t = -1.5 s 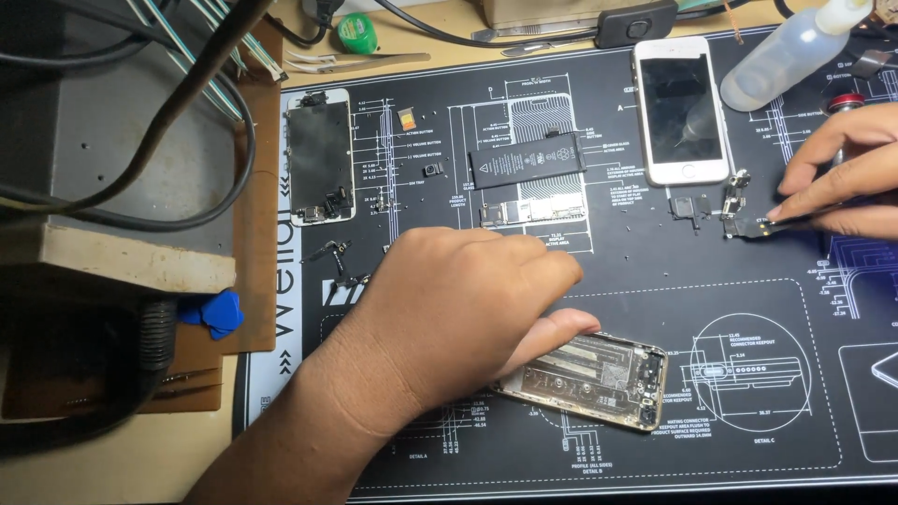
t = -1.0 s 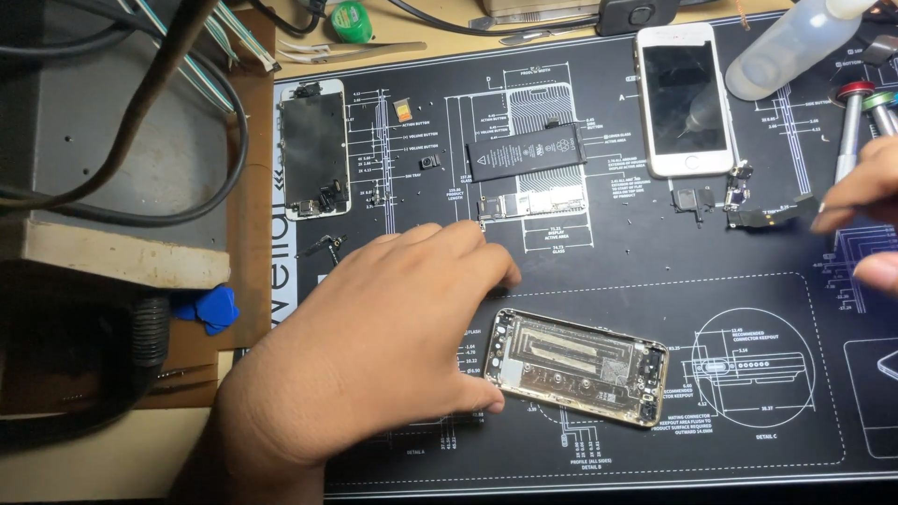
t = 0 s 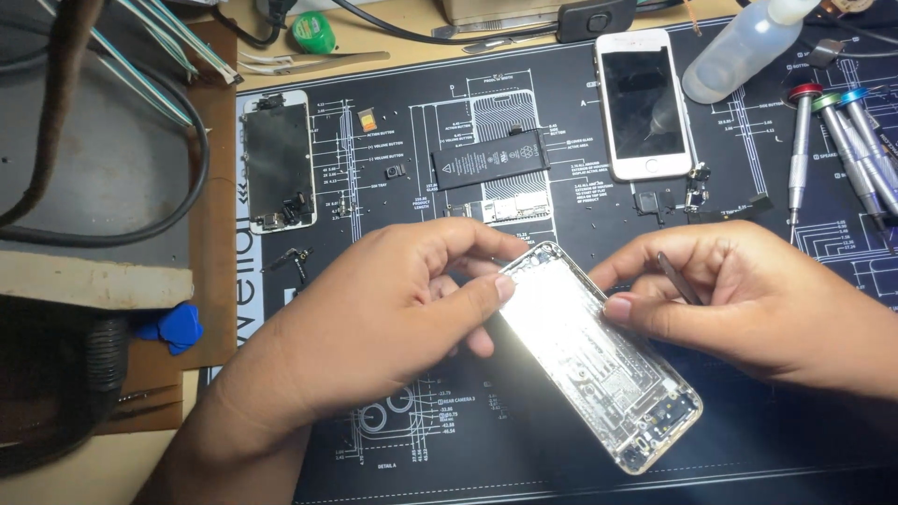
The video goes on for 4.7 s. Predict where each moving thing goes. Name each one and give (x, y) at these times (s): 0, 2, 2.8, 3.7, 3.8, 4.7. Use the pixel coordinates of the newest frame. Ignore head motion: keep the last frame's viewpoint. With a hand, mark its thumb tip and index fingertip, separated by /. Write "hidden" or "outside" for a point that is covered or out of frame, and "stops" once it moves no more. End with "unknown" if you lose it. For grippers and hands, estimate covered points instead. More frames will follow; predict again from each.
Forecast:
metal phone back housing: (592, 356) (576, 353) (557, 344) (540, 345) (517, 344) (494, 301)
red-capped silver screwdriver: (798, 157) (798, 157) (810, 162) (780, 367) (776, 372) (552, 335)
left hand: (495, 283)/(529, 264) (508, 394)/(482, 345) (497, 386)/(467, 345) (480, 398)/(447, 343) (458, 396)/(436, 341) (480, 374)/(431, 318)

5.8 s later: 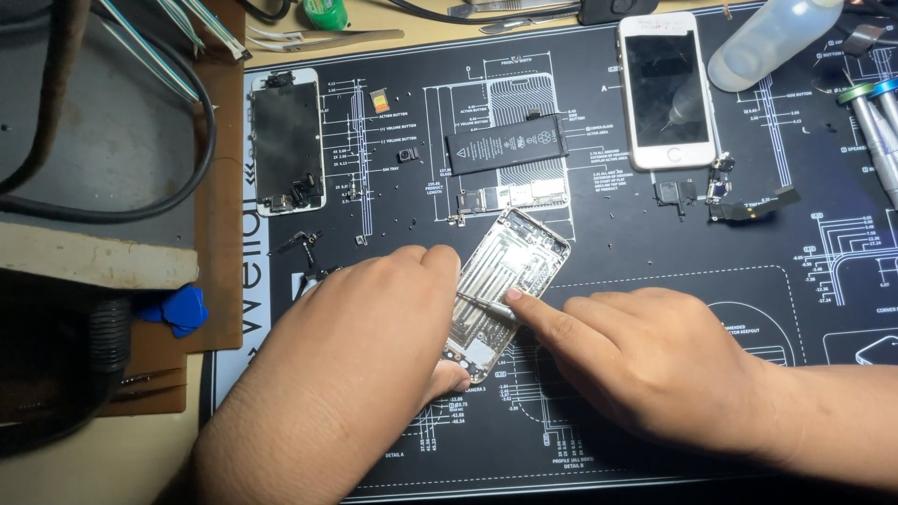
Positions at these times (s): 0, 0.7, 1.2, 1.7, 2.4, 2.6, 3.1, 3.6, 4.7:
left hand: (456, 389)/(427, 315) (457, 393)/(443, 311) (459, 391)/(442, 312) (457, 391)/(442, 315) (459, 393)/(441, 318) (461, 396)/(440, 321) (461, 394)/(440, 320) (460, 394)/(439, 321) (435, 322)/(431, 297)
right hand: (555, 339)/(513, 298) (556, 355)/(514, 307) (550, 360)/(510, 319) (546, 372)/(501, 318) (561, 372)/(503, 326) (560, 366)/(505, 330) (542, 354)/(517, 318) (540, 357)/(521, 311) (570, 360)/(527, 310)

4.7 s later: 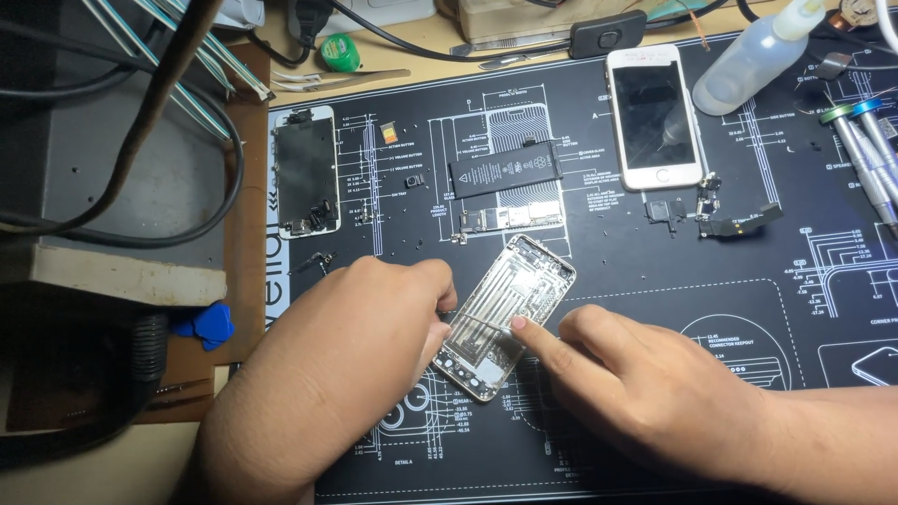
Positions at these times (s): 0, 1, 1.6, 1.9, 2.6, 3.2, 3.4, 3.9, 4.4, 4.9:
red-capped silver screwdriver: (502, 330) (501, 281) (488, 272) (492, 276) (494, 349) (489, 359) (489, 359) (484, 364) (501, 377) (479, 365)
left hand: (440, 335)/(436, 311) (420, 284)/(442, 291) (423, 279)/(444, 276) (425, 279)/(438, 289) (430, 320)/(434, 339) (438, 313)/(445, 329) (437, 312)/(446, 330) (438, 318)/(450, 337) (436, 320)/(448, 341) (433, 317)/(445, 334)
right hand: (568, 371)/(524, 324) (551, 322)/(521, 270) (563, 320)/(507, 276) (564, 318)/(509, 279) (563, 385)/(517, 342) (562, 388)/(509, 353) (561, 388)/(509, 353) (558, 392)/(503, 360) stops

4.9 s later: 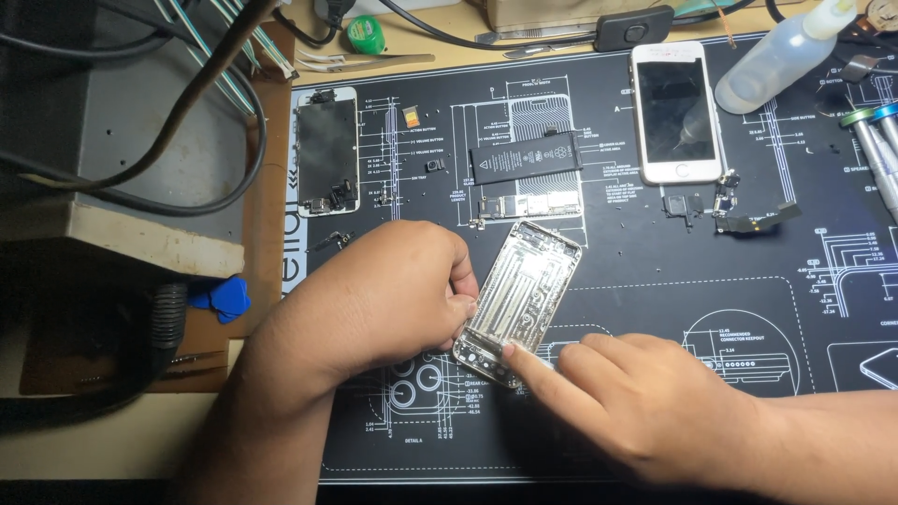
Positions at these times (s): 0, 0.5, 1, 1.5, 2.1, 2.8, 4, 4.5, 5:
red-capped silver screwdriver: (495, 346) (514, 358) (505, 348) (507, 274) (508, 272) (502, 271) (502, 272) (507, 279) (559, 270)
left hand: (452, 298)/(461, 316) (458, 294)/(462, 312) (456, 297)/(464, 315) (445, 254)/(452, 249) (430, 268)/(450, 287) (434, 270)/(454, 287) (459, 264)/(447, 293) (403, 288)/(441, 290) (452, 293)/(446, 299)
right hand: (573, 378)/(516, 348) (548, 380)/(520, 338) (578, 385)/(524, 346) (575, 305)/(523, 272) (573, 310)/(525, 267) (566, 308)/(517, 277) (559, 305)/(520, 271) (557, 305)/(531, 277) (602, 302)/(573, 257)

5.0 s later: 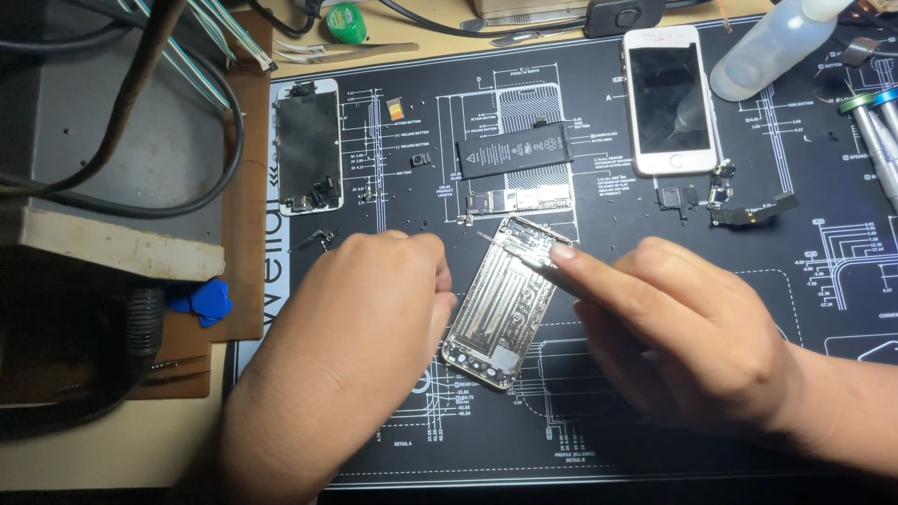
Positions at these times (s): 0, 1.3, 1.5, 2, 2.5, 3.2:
metal phone back housing: (505, 303) (537, 369) (534, 371) (532, 372) (530, 371) (521, 370)
red-capped silver screwdriver: (544, 268) (724, 283) (648, 294) (596, 344) (593, 343) (556, 392)
left hand: (437, 293)/(431, 299) (415, 349)/(449, 351) (417, 342)/(450, 342) (424, 336)/(454, 340) (425, 327)/(447, 334) (452, 335)/(414, 349)
right hand: (590, 300)/(559, 255) (711, 307)/(676, 262) (652, 307)/(606, 300) (606, 352)/(562, 346) (602, 353)/(559, 342) (608, 404)/(530, 399)

